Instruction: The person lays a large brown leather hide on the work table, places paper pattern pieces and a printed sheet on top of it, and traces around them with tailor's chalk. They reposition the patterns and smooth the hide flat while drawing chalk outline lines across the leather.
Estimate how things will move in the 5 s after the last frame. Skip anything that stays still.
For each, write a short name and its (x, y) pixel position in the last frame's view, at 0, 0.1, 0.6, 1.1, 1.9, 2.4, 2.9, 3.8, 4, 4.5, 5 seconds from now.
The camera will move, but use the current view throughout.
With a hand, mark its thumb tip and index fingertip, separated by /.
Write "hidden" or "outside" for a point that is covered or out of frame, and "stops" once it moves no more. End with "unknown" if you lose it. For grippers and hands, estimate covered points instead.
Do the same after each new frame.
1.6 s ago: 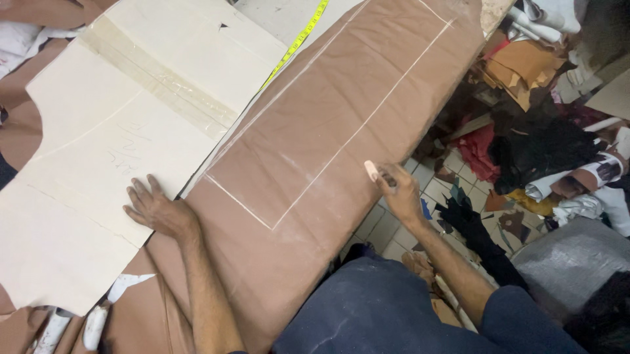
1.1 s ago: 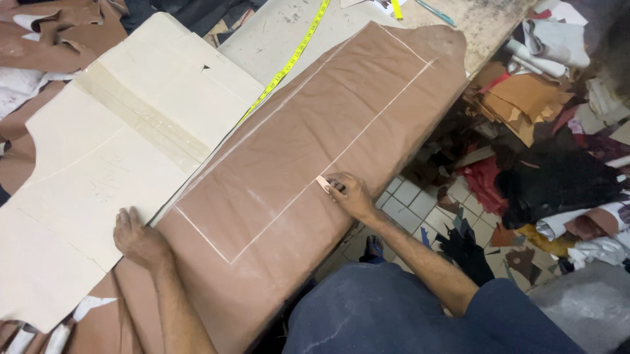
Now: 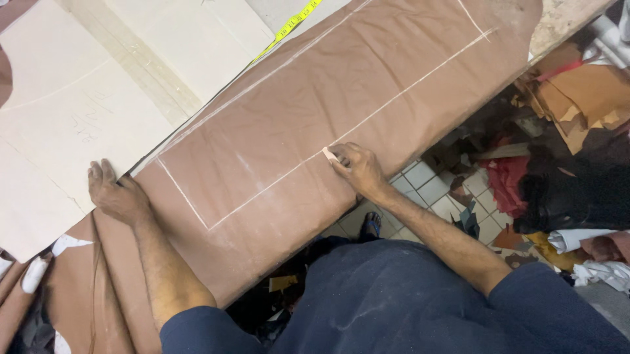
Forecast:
pale tailor's chalk: (330, 154) (329, 154) (328, 156) (327, 156) (326, 158) (325, 158) (327, 159) outside outside outside (516, 0)
left hand: (115, 178)/(104, 160) (115, 178)/(104, 160) (112, 176)/(103, 159) (114, 175)/(102, 158) (111, 176)/(101, 159) (110, 178)/(101, 161) (110, 181)/(102, 166) (104, 186)/(95, 168) stops
right hand: (331, 161)/(332, 148) (331, 161)/(331, 148) (333, 164)/(331, 150) (333, 163)/(330, 150) (331, 164)/(329, 150) (332, 164)/(328, 150) (335, 160)/(330, 149) outside stops

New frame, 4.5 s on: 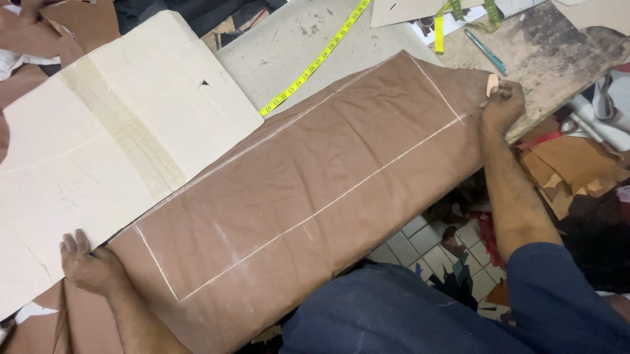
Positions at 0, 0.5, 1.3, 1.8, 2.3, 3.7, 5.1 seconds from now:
pale tailor's chalk: (492, 84) (492, 85) (490, 84) (490, 86) (490, 87) (455, 20) outside
yellow measuring tape: (340, 34) (340, 34) (340, 34) (340, 34) (340, 34) (340, 34) outside
small beige cardboard pattern: (408, 10) (408, 10) (408, 10) (408, 10) (408, 10) outside outside
left hand: (83, 246)/(79, 229) (85, 246)/(80, 229) (83, 244)/(80, 227) (85, 248)/(80, 227) (83, 246)/(80, 227) (417, 45)/(422, 32) (406, 7)/outside
right hand: (494, 79)/(499, 77) (495, 80)/(502, 75) (493, 78)/(501, 75) (493, 78)/(501, 73) (492, 79)/(500, 74) (459, 15)/outside outside

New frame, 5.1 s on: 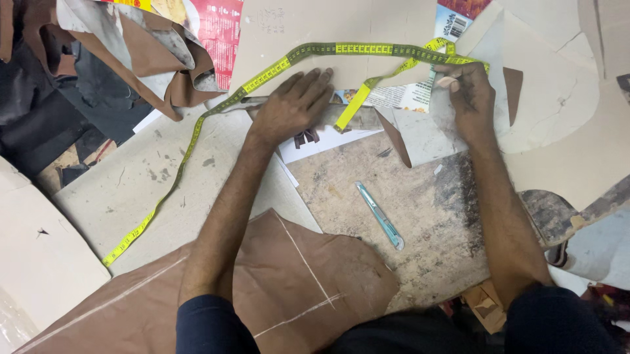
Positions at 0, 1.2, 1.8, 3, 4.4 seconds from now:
pale tailor's chalk: (446, 83) (444, 79) (444, 74) outside outside
yellow measuring tape: (290, 59) (294, 57) (292, 46) (180, 168) (180, 168)
small beige cardboard pattern: (333, 34) (332, 49) stops
printed sheet with coat pictures: (320, 138) (343, 158) stops
left hand: (322, 99)/(329, 84) (332, 202)/(338, 179) (250, 155)/(217, 124) outside outside
right hand: (450, 80)/(451, 76) (448, 75)/(451, 72) (451, 69)/(452, 66) outside outside

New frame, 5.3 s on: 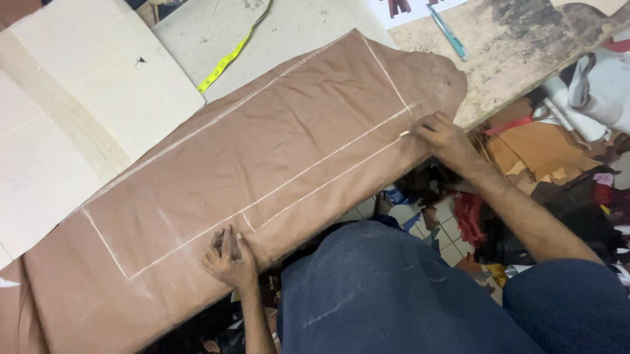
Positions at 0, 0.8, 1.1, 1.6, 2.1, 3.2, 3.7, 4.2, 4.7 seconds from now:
pale tailor's chalk: (405, 134) (403, 95) (488, 51) (509, 54) stops
teal utility knife: (446, 31) (446, 31) (446, 31) (439, 18) (401, 44) (402, 94) (409, 103) (440, 149) (441, 115)
left hand: (238, 234)/(228, 227) (234, 235)/(226, 227) (227, 242)/(219, 229) (281, 173)/(277, 159) (375, 94)/(351, 50) (379, 82)/(357, 30) (390, 55)/(383, 47) (394, 45)/(387, 41) (297, 128)/(287, 108)
right hand: (424, 141)/(412, 130) (408, 102)/(410, 89) (494, 62)/(495, 47) (438, 30)/(448, 20) (403, 55)/(401, 40) (404, 100)/(393, 86) (410, 108)/(400, 93) (438, 157)/(433, 141) (435, 115)/(434, 96)

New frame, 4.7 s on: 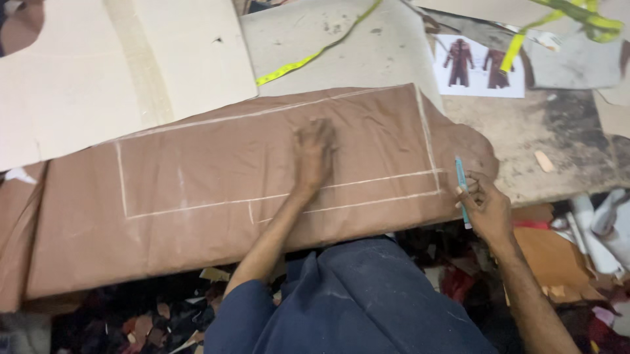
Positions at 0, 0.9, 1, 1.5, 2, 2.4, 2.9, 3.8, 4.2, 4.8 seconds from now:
teal utility knife: (463, 191) (165, 138) (156, 139) (161, 139) (187, 137) (234, 124) (232, 126) (347, 105) (426, 91) (462, 122)
thin brown leather strip: hidden hidden hidden hidden hidden hidden (243, 116) (272, 112) (287, 107) (54, 198)
left hand: (330, 149)/(329, 129) (125, 112)/(122, 109) (124, 127)/(118, 123) (134, 151)/(124, 153) (131, 151)/(122, 153) (136, 145)/(130, 138) (195, 129)/(192, 129) (180, 127)/(173, 130) (174, 121)/(166, 124) (40, 298)/(30, 300)
right hand: (457, 188)/(463, 171) (173, 141)/(164, 135) (165, 141)/(155, 135) (157, 146)/(145, 140) (191, 144)/(177, 138) (237, 132)/(225, 126) (236, 135)/(225, 128) (344, 116)/(332, 105) (420, 99)/(412, 91) (464, 136)/(461, 121)

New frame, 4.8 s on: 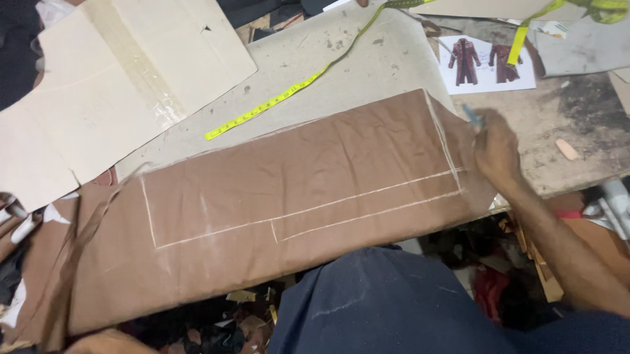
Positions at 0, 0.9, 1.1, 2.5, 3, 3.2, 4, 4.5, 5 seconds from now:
teal utility knife: (474, 118) (219, 233) (186, 203) (196, 264) (210, 242) (208, 243) (277, 230) (328, 221) (303, 239)
thin brown leather strip: (87, 234) (75, 258) stops
left hand: (80, 332)/(71, 334) (162, 185)/(157, 167) (165, 184)/(162, 168) (175, 173)/(181, 166) (194, 258)/(189, 232) (193, 251)/(191, 233) (185, 258)/(184, 240) (185, 259)/(183, 241) (267, 249)/(270, 223)
right hand: (477, 132)/(472, 118) (218, 236)/(220, 222) (185, 207)/(185, 195) (195, 268)/(195, 255) (204, 252)/(198, 246) (201, 252)/(196, 246) (266, 241)/(260, 233) (318, 232)/(310, 223) (306, 245)/(301, 229)

